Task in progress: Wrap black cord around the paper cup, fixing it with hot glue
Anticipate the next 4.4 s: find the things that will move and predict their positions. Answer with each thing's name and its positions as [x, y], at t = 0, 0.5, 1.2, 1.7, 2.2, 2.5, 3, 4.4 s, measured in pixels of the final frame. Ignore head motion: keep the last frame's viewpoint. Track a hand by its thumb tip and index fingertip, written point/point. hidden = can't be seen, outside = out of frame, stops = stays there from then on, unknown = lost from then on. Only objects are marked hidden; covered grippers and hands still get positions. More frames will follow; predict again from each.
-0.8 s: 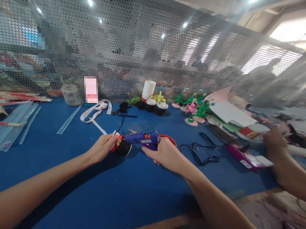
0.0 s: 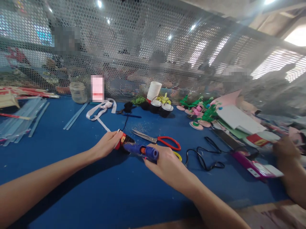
paper cup wrapped in black cord: [123, 141] [124, 143] [126, 143] [126, 144] [128, 146] [128, 144] [131, 151] [136, 150]
blue hot glue gun: [143, 151] [149, 143] [157, 125] [155, 123] [163, 127] stops
black cord: [126, 120] [126, 120] [126, 120] [126, 120] [126, 123] [136, 127] [140, 130] [131, 123]
left hand: [125, 131]/[121, 142] [124, 132]/[121, 143] [125, 133]/[122, 143] [126, 133]/[121, 144] [130, 140]/[121, 149] [128, 135]/[129, 140] [133, 140]/[131, 148] [133, 146]/[129, 155]
right hand: [148, 157]/[148, 160] [151, 150]/[153, 154] [152, 132]/[153, 132] [155, 123]/[158, 129] [123, 122]/[122, 130] [139, 116]/[137, 122] [142, 118]/[141, 124] [130, 131]/[133, 138]

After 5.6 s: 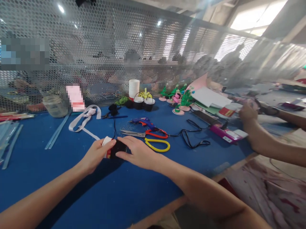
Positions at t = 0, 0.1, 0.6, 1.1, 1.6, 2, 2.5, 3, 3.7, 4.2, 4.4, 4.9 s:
blue hot glue gun: [144, 123] [144, 123] [143, 122] [139, 116] [132, 140] [132, 143] [132, 143] [132, 143] [133, 139] [133, 140] [132, 141] [130, 149]
left hand: [117, 140]/[115, 147] [117, 139]/[115, 148] [115, 140]/[113, 151] [112, 139]/[110, 149] [111, 139]/[113, 147] [111, 140]/[113, 147] [111, 139]/[113, 148] [111, 139]/[113, 148] [112, 139]/[112, 151] stops
right hand: [117, 154]/[115, 140] [124, 141]/[123, 138] [143, 122]/[146, 122] [138, 126]/[139, 128] [133, 148]/[137, 151] [134, 151]/[139, 154] [135, 151]/[137, 153] [135, 151]/[140, 153] [135, 146]/[141, 150] [135, 148]/[141, 151] [135, 149]/[140, 153] [136, 155]/[141, 158]

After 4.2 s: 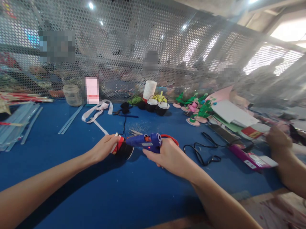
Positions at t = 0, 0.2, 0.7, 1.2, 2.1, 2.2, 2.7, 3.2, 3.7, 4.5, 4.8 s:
paper cup wrapped in black cord: [122, 147] [122, 147] [121, 146] [120, 146] [123, 147] [123, 147] [124, 149] [129, 155] [125, 155] [131, 162] [133, 163]
blue hot glue gun: [147, 141] [146, 142] [142, 150] [142, 150] [146, 136] [147, 133] [154, 119] [165, 128] stops
black cord: [125, 122] [125, 122] [125, 122] [125, 122] [125, 122] [125, 122] [125, 122] [125, 127] [136, 133] stops
left hand: [122, 136]/[120, 147] [122, 136]/[120, 147] [122, 135]/[119, 148] [121, 135]/[119, 147] [122, 135]/[120, 146] [122, 135]/[120, 147] [125, 136]/[120, 148] [128, 151]/[120, 162] [125, 143]/[124, 151] [130, 150]/[127, 162] [131, 152]/[128, 165]
right hand: [146, 150]/[151, 155] [145, 151]/[150, 156] [146, 157]/[151, 162] [146, 157]/[151, 162] [145, 145]/[151, 153] [145, 143]/[148, 146] [153, 120]/[157, 127] [123, 133]/[124, 144] [135, 127]/[137, 133] [134, 128]/[137, 135] [131, 132]/[134, 138]

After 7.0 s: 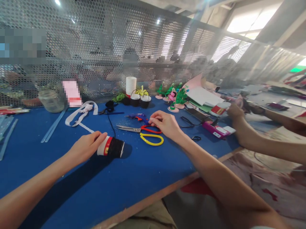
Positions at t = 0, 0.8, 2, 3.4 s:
left hand: [107, 134]/[101, 146] [105, 132]/[106, 144] [113, 135]/[114, 141] [123, 142]/[122, 150]
right hand: [152, 119]/[150, 120] [125, 140]/[124, 140] [163, 116]/[120, 121] [134, 116]/[102, 125]

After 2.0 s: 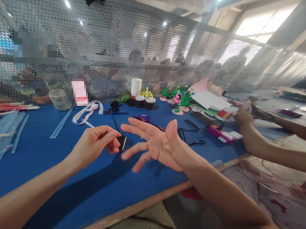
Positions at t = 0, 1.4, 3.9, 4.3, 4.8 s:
red and yellow scissors: [150, 132] [150, 132] [146, 119] [130, 118] [123, 119]
translucent glue stick: [63, 123] [63, 123] [40, 100] [89, 102] [94, 109]
left hand: [121, 133]/[120, 139] [129, 140]/[128, 149] [41, 104]/[43, 106] [89, 106]/[92, 106] [92, 114]/[93, 116]
right hand: [172, 117]/[129, 120] [141, 116]/[110, 123] [146, 122]/[137, 118] [124, 125]/[123, 118] [113, 116]/[116, 121]

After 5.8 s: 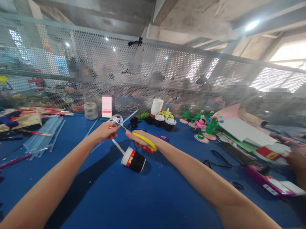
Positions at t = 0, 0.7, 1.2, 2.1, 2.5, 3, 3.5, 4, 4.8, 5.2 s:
blue hot glue gun: [163, 139] [163, 139] [163, 139] [166, 138] [178, 121] [172, 132] [171, 135] [170, 133] [174, 135] [172, 133]
red and yellow scissors: [136, 136] [163, 152] [177, 162] [182, 167] stops
translucent glue stick: [116, 127] [106, 132] hidden hidden [116, 117] [141, 124] [140, 124] [132, 136] [126, 155] [133, 152]
left hand: [121, 129]/[120, 130] [120, 130]/[116, 133] [131, 126]/[130, 125] [108, 116]/[101, 120] [119, 108]/[121, 111] [139, 122]/[136, 120] [141, 124]/[142, 121] [148, 135]/[150, 134] [151, 145]/[154, 142] [150, 134]/[149, 142]
right hand: [126, 132]/[133, 141] [159, 153]/[159, 151] [170, 170]/[168, 163] [168, 143]/[168, 142] [175, 128]/[169, 131] [171, 132]/[163, 136] [169, 134]/[163, 140] [167, 139]/[158, 142] [166, 150]/[153, 148] [164, 145]/[159, 151]

